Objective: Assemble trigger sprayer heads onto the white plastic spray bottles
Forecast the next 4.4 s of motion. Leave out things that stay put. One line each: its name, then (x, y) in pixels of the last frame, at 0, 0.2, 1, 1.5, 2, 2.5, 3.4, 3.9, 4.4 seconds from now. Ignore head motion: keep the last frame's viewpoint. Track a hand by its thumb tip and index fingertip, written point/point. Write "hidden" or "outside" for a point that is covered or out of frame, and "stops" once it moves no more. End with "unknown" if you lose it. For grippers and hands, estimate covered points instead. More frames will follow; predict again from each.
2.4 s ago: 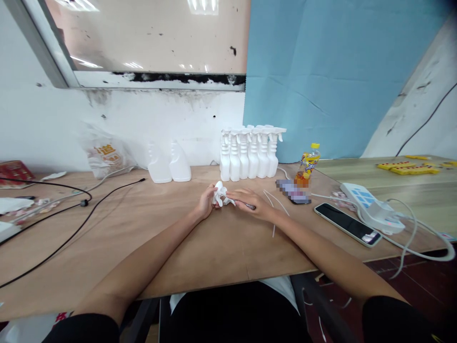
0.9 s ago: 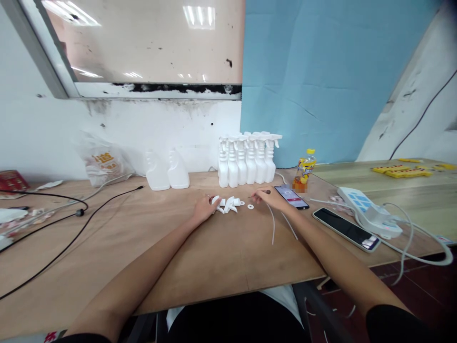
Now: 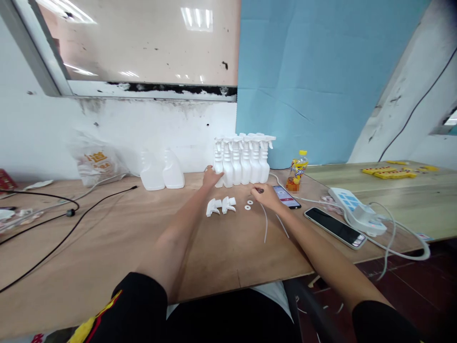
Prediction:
white plastic spray bottle: (218, 171) (210, 170) (218, 224) (213, 226) (217, 226) (215, 224) (144, 182) (146, 180) (148, 178)
white trigger sprayer head: (218, 144) (212, 138) (247, 178) (248, 177) (244, 176) (249, 178) (268, 170) (270, 171) hidden
thin white dip tube: hidden hidden hidden hidden hidden hidden (269, 211) (285, 214) hidden
left hand: (229, 173)/(219, 166) (214, 173)/(211, 167) (222, 212)/(222, 209) (218, 207)/(219, 214) (219, 208)/(221, 212) (217, 208)/(221, 216) (140, 184)/(138, 181) unknown
right hand: (259, 191)/(258, 197) (257, 184)/(254, 189) (250, 185)/(254, 187) (252, 185)/(251, 186) (249, 188)/(247, 187) (251, 184)/(249, 184) (273, 173)/(276, 175) (271, 173)/(276, 181) unknown

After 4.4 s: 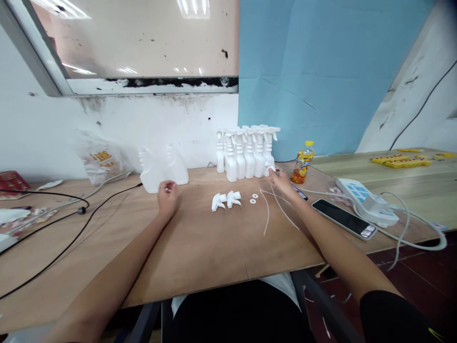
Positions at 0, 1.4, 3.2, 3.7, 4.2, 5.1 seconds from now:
small screwdriver: hidden (251, 199) hidden (269, 180) (267, 181) hidden
white trigger sprayer head: hidden (218, 200) (207, 203) (210, 207) stops
white plastic spray bottle: (221, 158) (221, 158) (221, 158) (221, 158) (222, 170) (227, 209)
white trigger sprayer head: (219, 135) (219, 135) (219, 135) (219, 135) (229, 144) (257, 168)
left hand: (181, 186)/(180, 185) (224, 196)/(229, 203) (216, 199)/(212, 205) (219, 178)/(216, 177) unknown

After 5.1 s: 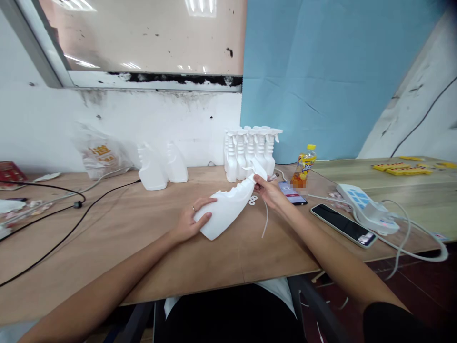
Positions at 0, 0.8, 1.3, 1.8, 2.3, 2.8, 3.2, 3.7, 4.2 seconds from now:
white plastic spray bottle: (225, 210) (221, 212) (189, 193) (173, 174) stops
white trigger sprayer head: (258, 170) (259, 173) (282, 159) (276, 164) (272, 166) (271, 166) (273, 169) (269, 169) (243, 177)
thin white dip tube: hidden hidden (264, 181) (252, 197) (253, 203) (258, 206) (284, 218) (283, 206) hidden
left hand: (215, 212)/(219, 200) (215, 210)/(217, 199) (186, 196)/(190, 188) (177, 185)/(167, 178) (180, 184)/(174, 178) (191, 191)/(187, 186) (194, 192)/(193, 189) (225, 207)/(230, 206) (234, 208)/(236, 204)
right hand: (259, 177)/(262, 178) (261, 180)/(259, 177) (284, 163)/(282, 165) (280, 164)/(280, 170) (278, 165)/(275, 172) (275, 170)/(275, 171) (275, 170)/(283, 178) (273, 175)/(275, 173) (256, 190)/(252, 179)

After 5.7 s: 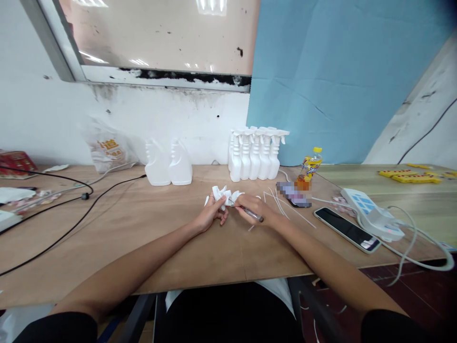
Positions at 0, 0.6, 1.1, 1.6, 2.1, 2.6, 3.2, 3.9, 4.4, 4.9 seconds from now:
small screwdriver: (251, 213) (260, 207) (257, 209) (270, 195) (270, 190) (258, 159) (246, 160) (261, 173) stops
white trigger sprayer head: (221, 195) (227, 201) (223, 199) (221, 193) (224, 209) (226, 213) stops
white plastic spray bottle: (236, 166) (236, 166) (236, 166) (236, 166) (236, 166) (235, 166) (234, 186) (234, 223) (225, 221) (228, 223)
white trigger sprayer head: (236, 135) (236, 135) (236, 135) (236, 135) (236, 135) (235, 136) (220, 137) (248, 165) stops
small white ring gasket: hidden hidden hidden (246, 185) (255, 199) stops
left hand: (232, 198)/(228, 198) (234, 201)/(232, 205) (227, 195)/(228, 212) (231, 199)/(229, 195) (233, 213)/(231, 209) (231, 206)/(233, 201) (232, 194)/(218, 171) (237, 212)/(242, 197) unknown
right hand: (245, 208)/(244, 213) (244, 207)/(247, 212) (242, 207)/(233, 200) (259, 188)/(250, 188) (265, 191)/(260, 193) (263, 151)/(258, 149) (254, 136)/(239, 135) (252, 174)/(254, 181) (256, 172)/(251, 174) (255, 173)/(253, 176)

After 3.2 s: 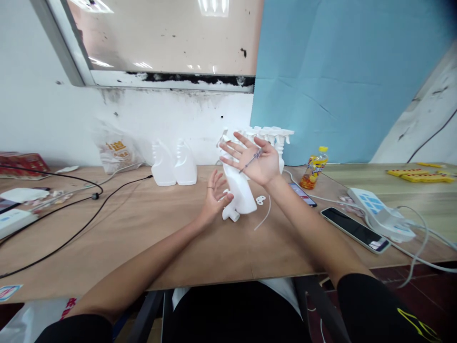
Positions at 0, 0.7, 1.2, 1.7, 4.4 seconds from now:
small screwdriver: (252, 160) (266, 173) (268, 171) (266, 171) (287, 176)
white plastic spray bottle: (240, 186) (241, 222) (232, 221) (235, 222) (160, 173)
white trigger sprayer head: (226, 138) (254, 165) (254, 164) (255, 166) (282, 170)
left hand: (238, 194)/(223, 171) (243, 211)/(247, 196) unknown
right hand: (259, 137)/(245, 135) (257, 174)/(259, 181) (261, 172)/(256, 174) (261, 173)/(258, 176) (282, 172)/(288, 181)

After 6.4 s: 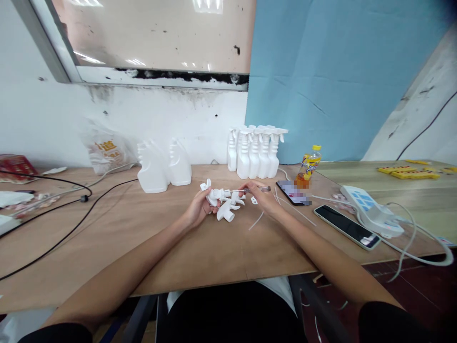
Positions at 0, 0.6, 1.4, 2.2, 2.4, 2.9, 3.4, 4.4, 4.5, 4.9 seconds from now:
small screwdriver: (261, 189) (249, 204) (253, 200) (255, 196) (262, 190) (266, 187) (265, 187) (257, 145) (255, 147) (251, 166)
small white ring gasket: hidden hidden hidden (232, 186) (245, 184) (253, 193) (249, 200) stops
left hand: (219, 188)/(225, 197) (223, 192)/(220, 194) (221, 194)/(224, 201) (216, 189)/(212, 185) (211, 188)/(210, 189) (215, 194)/(213, 200) (211, 193)/(212, 190) (205, 187)/(207, 189) (206, 179)/(207, 178) (240, 150)/(229, 146)
right hand: (254, 182)/(245, 192) (242, 204)/(234, 202) (241, 200)/(235, 204) (249, 193)/(241, 193) (258, 186)/(251, 188) (261, 186)/(258, 190) (262, 188)/(258, 192) (262, 136)/(260, 137) (261, 138)/(258, 138) (255, 158)/(253, 157)

